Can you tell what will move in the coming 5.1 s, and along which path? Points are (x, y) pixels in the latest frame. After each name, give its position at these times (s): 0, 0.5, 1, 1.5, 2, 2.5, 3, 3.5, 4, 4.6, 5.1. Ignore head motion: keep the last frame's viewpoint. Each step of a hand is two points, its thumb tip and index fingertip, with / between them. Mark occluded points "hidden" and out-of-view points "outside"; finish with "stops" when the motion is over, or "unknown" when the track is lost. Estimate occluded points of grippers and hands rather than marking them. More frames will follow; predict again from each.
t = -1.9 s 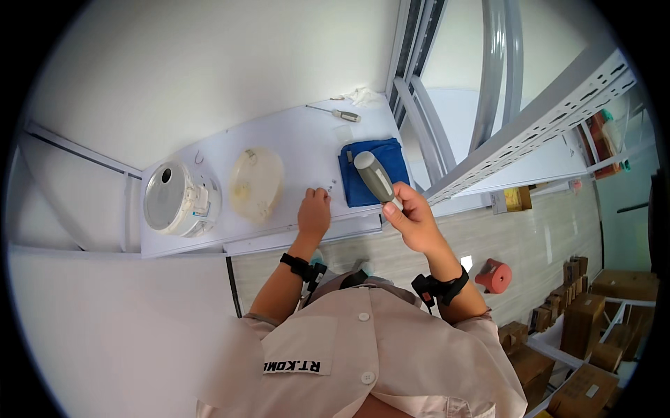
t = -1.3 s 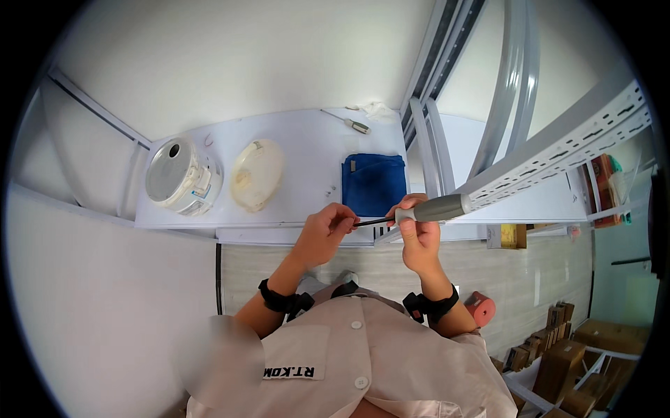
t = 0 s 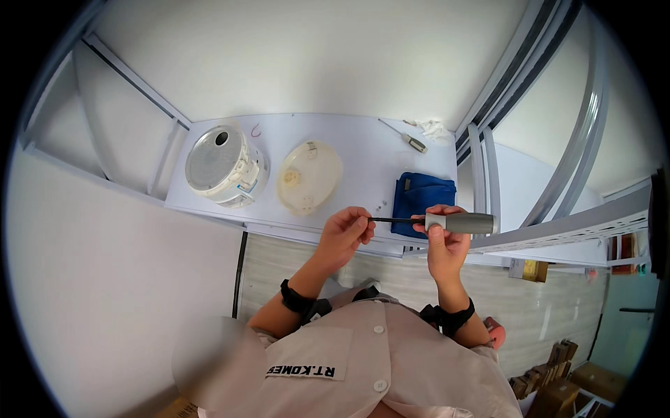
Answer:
large grey-handled screwdriver: (433, 222) (385, 206) (334, 191) (332, 198) (331, 198) (337, 212) (328, 215) (324, 207) (313, 202) (317, 206) (327, 210)
small metal screw: (368, 218) (331, 206) hidden hidden hidden hidden hidden hidden hidden hidden hidden
left hand: (362, 219)/(367, 215) (327, 207)/(331, 203) (313, 206)/(314, 201) (318, 207)/(320, 202) (324, 215)/(327, 202) (332, 217)/(332, 202) (329, 218)/(333, 203) (328, 210)/(334, 205) (330, 208)/(334, 205) (331, 218)/(334, 192) (332, 218)/(334, 191)
right hand: (432, 226)/(442, 208) (373, 206)/(393, 195) (322, 198)/(334, 183) (322, 202)/(331, 189) (322, 202)/(331, 190) (325, 212)/(341, 204) (318, 213)/(331, 199) (314, 210)/(340, 182) (312, 213)/(313, 190) (314, 216)/(326, 195) (324, 218)/(342, 203)

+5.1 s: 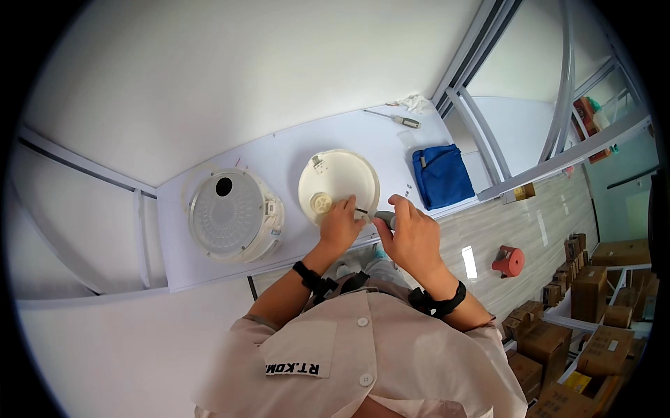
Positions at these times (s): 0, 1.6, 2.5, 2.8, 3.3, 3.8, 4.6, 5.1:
large grey-handled screwdriver: (380, 217) (376, 218) (379, 215) (379, 215) (380, 213) (396, 196) (466, 179) (464, 164)
left hand: (362, 223)/(352, 197) (361, 222)/(352, 196) (361, 222)/(353, 197) (361, 221)/(354, 203) (362, 220)/(356, 207) (357, 212)/(346, 191) (403, 200)/(401, 191) (400, 198)/(394, 200)
right hand: (380, 226)/(392, 204) (376, 228)/(382, 203) (387, 227)/(392, 203) (379, 222)/(388, 207) (382, 215)/(391, 206) (410, 198)/(421, 191) (485, 183)/(489, 176) (483, 163)/(482, 154)

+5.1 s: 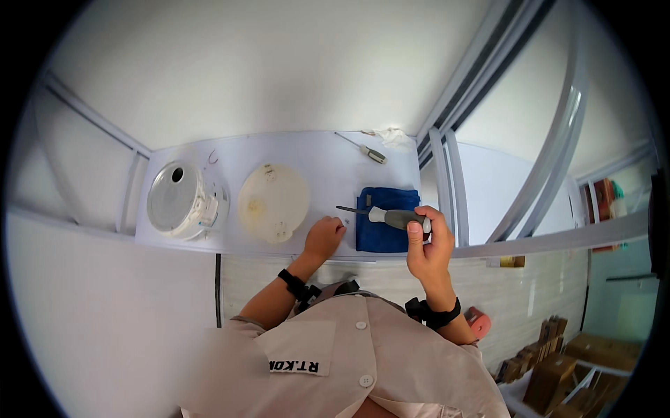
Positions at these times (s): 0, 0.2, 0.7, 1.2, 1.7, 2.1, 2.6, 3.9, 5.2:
large grey-handled screwdriver: (385, 216) (385, 211) (379, 213) (370, 218) (353, 222) (298, 226) (252, 238) (267, 222) (273, 235)
small metal screw: hidden hidden (324, 207) (316, 206) (303, 204) (270, 204) hidden hidden hidden
left hand: (343, 229)/(337, 228) (340, 221)/(337, 222) (315, 207)/(322, 208) (310, 206)/(317, 209) (295, 202)/(301, 205) (262, 200)/(269, 203) (260, 219)/(264, 225) (283, 248)/(286, 225) (298, 242)/(293, 224)
right hand: (408, 221)/(416, 211) (410, 214)/(416, 203) (408, 214)/(412, 203) (397, 225)/(403, 214) (385, 234)/(392, 221) (321, 241)/(331, 230) (262, 243)/(274, 232) (258, 225)/(270, 213) (271, 239)/(283, 230)

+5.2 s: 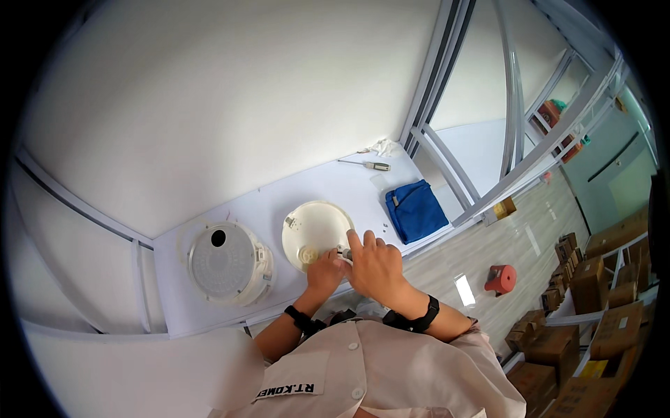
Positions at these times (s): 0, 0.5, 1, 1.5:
right hand: (346, 259)/(357, 244) (339, 264)/(353, 250) (346, 263)/(358, 246) (359, 264)/(364, 244)

